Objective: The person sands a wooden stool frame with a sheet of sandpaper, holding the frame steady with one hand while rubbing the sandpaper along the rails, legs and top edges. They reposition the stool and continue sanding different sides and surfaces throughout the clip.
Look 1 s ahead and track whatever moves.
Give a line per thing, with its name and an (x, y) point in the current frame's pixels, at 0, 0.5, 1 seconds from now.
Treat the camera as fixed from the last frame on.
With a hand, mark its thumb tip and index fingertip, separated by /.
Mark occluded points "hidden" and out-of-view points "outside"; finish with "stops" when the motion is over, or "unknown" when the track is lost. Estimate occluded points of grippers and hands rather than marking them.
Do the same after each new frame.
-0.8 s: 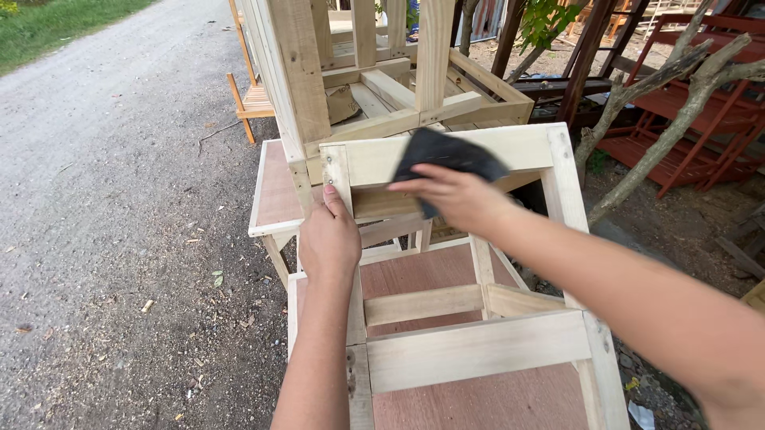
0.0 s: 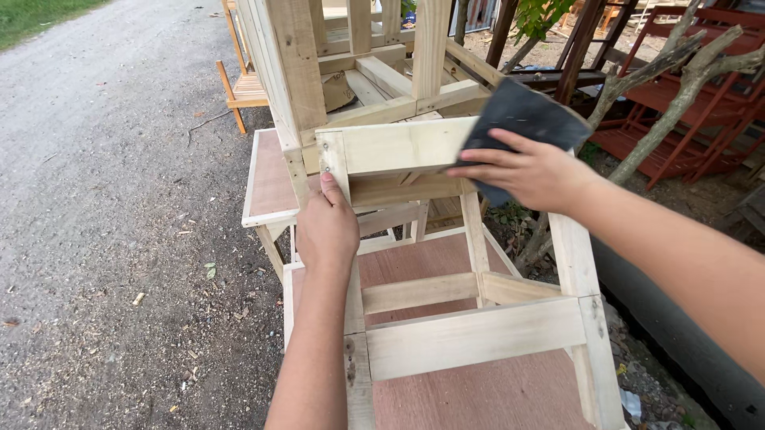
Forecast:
dark sandpaper sheet: (521, 136) (503, 148) (432, 164)
right hand: (504, 185)/(472, 175) (504, 194)/(482, 183) (427, 214)/(391, 190)

